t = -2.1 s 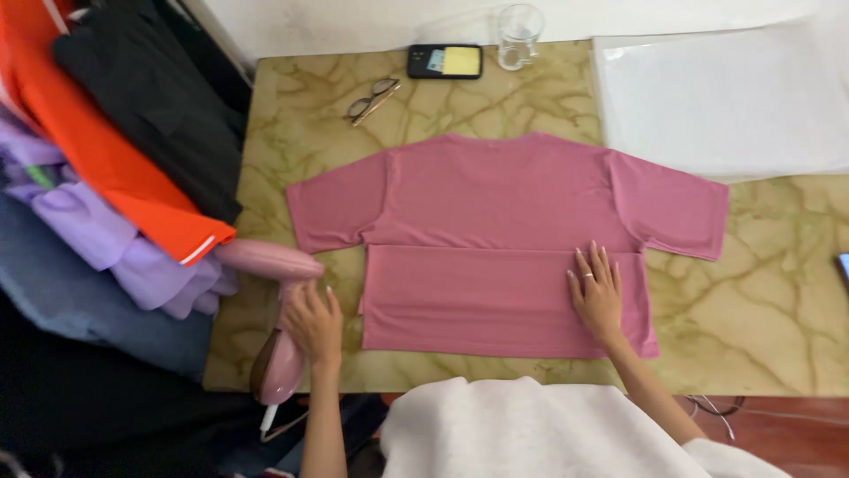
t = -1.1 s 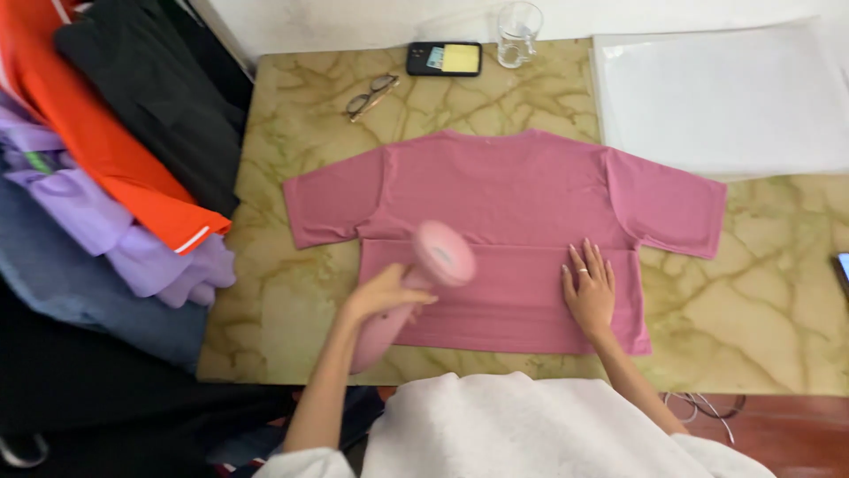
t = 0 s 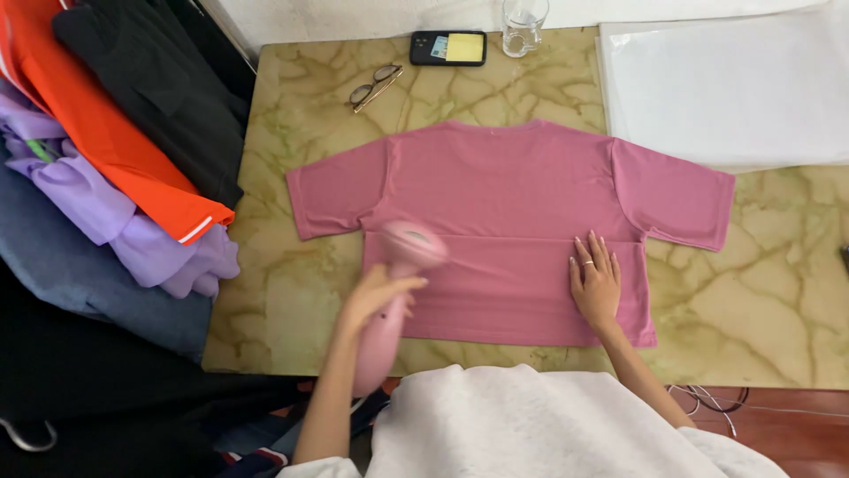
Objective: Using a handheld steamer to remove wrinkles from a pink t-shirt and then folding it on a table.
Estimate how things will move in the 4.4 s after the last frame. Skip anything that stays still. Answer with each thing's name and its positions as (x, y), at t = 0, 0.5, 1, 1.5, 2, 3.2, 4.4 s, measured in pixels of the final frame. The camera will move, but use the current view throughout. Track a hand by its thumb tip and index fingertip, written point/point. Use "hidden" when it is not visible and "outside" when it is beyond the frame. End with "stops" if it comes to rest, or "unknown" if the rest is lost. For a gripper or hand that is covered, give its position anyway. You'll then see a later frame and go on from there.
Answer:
pink handheld steamer: (390, 303) (433, 313) (334, 319) (450, 324) (319, 342) (303, 346) (339, 335)
left hand: (427, 281)/(406, 275) (471, 302)/(457, 288) (370, 286)/(358, 287) (490, 318)/(477, 301) (352, 321)/(342, 318) (344, 338)/(335, 324) (373, 333)/(363, 329)

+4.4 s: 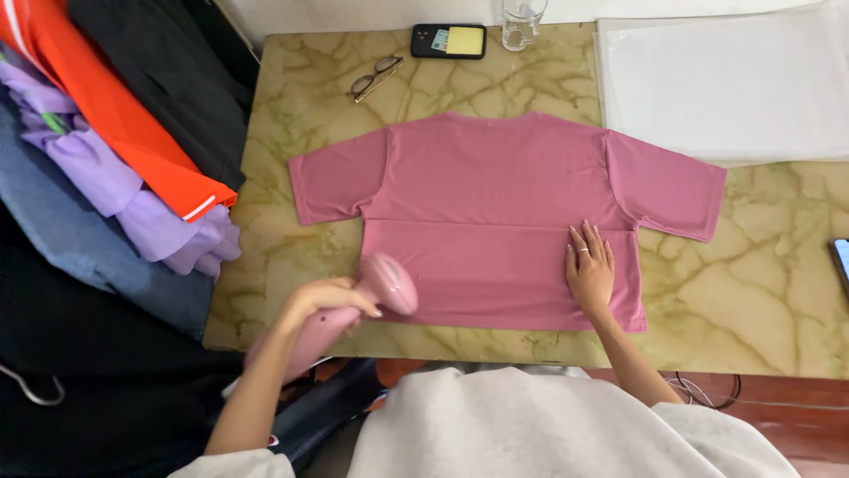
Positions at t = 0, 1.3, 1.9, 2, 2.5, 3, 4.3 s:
pink handheld steamer: (338, 316) (659, 289) (615, 299) (651, 306) (705, 303) (650, 268) (747, 262)
left hand: (371, 314)/(362, 312) (430, 270)/(420, 245) (427, 270)/(423, 246) stops
right hand: (571, 250)/(572, 230) (613, 292)/(621, 297) (565, 308)/(571, 299) (639, 339)/(645, 330) (652, 324)/(660, 311) (641, 287)/(627, 282) (702, 260)/(707, 266)

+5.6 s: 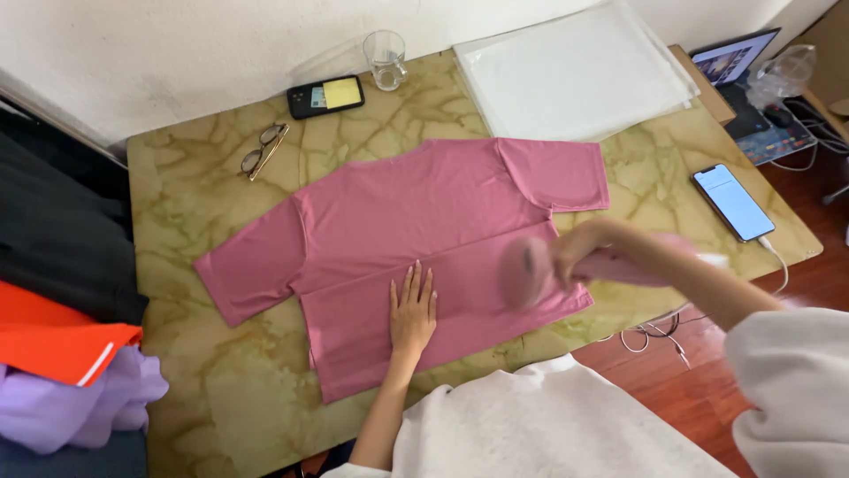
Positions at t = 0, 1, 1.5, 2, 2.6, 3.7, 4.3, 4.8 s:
pink handheld steamer: (600, 266) (639, 265) (443, 327) (463, 316) (385, 316) (667, 224) (673, 224) (674, 226)
left hand: (435, 293)/(431, 271) (415, 302)/(411, 282) (326, 362)/(317, 340) (323, 362)/(312, 341) (320, 361)/(305, 350) (315, 340)/(295, 331) (328, 337)/(303, 329) (309, 337)/(303, 342)
right hand: (567, 275)/(566, 298) (602, 301)/(596, 289) (425, 365)/(425, 353) (448, 350)/(449, 334) (352, 343)/(345, 331) (628, 222)/(642, 215) (631, 222)/(668, 197) (579, 262)/(598, 254)

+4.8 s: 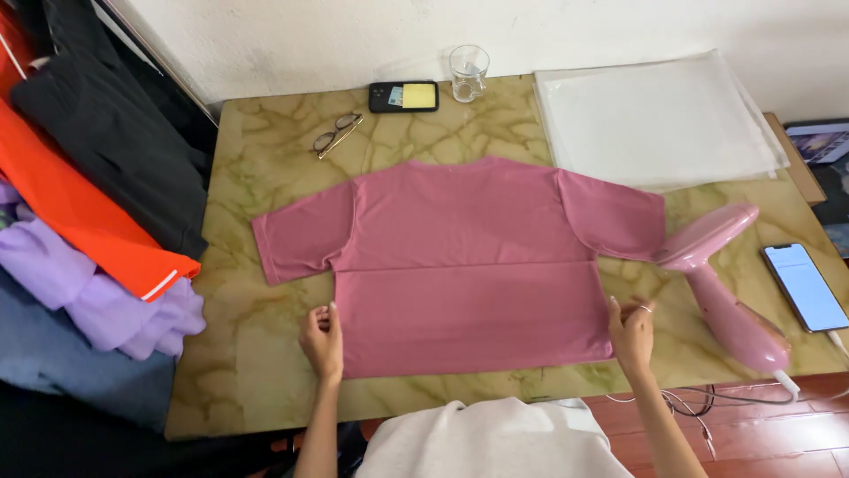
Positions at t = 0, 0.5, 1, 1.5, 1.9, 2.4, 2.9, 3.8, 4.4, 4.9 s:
pink t-shirt: (466, 262) (469, 263) (482, 279) (503, 340) (504, 356) (498, 343) (490, 300) (472, 262) (465, 262) (464, 262)
left hand: (334, 307)/(327, 311) (353, 323)/(344, 337) (331, 316)/(327, 314) (314, 405)/(318, 399) (323, 448)/(329, 443) (323, 427)/(326, 436) (315, 373)/(315, 380) (333, 296)/(329, 291) (351, 269)/(336, 261) (328, 268)/(321, 273)
right hand: (612, 301)/(634, 298) (586, 310)/(599, 322) (617, 289)/(613, 294) (682, 372)/(666, 372) (662, 413)/(654, 421) (662, 402)/(674, 384) (650, 347)/(656, 345) (601, 279)/(595, 277) (579, 257)/(587, 261) (593, 254)/(597, 259)

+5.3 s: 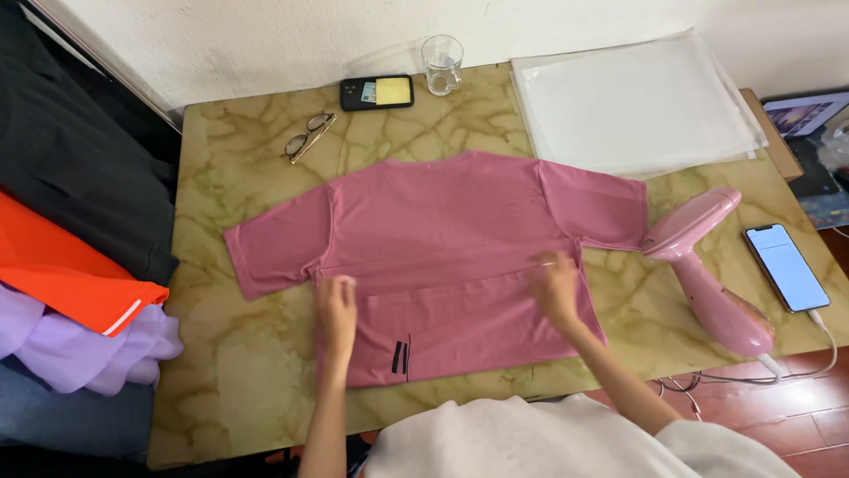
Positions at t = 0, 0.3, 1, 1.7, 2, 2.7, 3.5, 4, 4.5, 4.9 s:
left hand: (350, 283)/(347, 284) (355, 307)/(341, 300) (336, 307)/(326, 300) (321, 297)/(315, 301) (335, 301)/(317, 289) (359, 319)/(342, 301) (359, 322)/(338, 303) (355, 330)/(328, 315) (270, 262)/(288, 267) (314, 226)/(297, 223)
right hand: (531, 272)/(539, 262) (549, 278)/(557, 257) (571, 280)/(583, 262) (583, 270)/(596, 269) (580, 267)/(603, 262) (569, 294)/(576, 267) (560, 308)/(573, 281) (455, 289)/(455, 259) (540, 203)/(536, 222) (512, 194)/(493, 209)

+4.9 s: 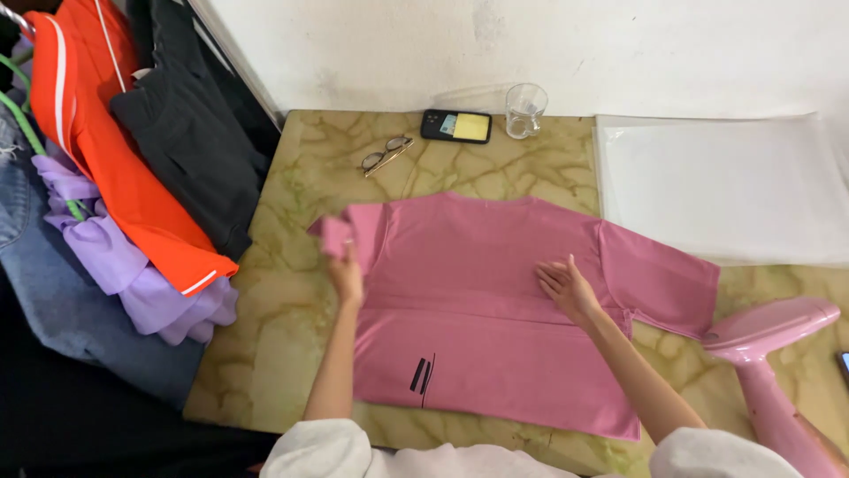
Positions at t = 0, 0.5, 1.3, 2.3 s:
pink t-shirt: (494, 305) (497, 299) (535, 309) (531, 311)
left hand: (368, 237)/(354, 230) (386, 307)/(352, 293) (482, 331)/(471, 336) (478, 346)/(466, 355)
right hand: (566, 250)/(543, 259) (435, 252)/(451, 252) (563, 247)/(576, 239) (483, 320)/(508, 290)

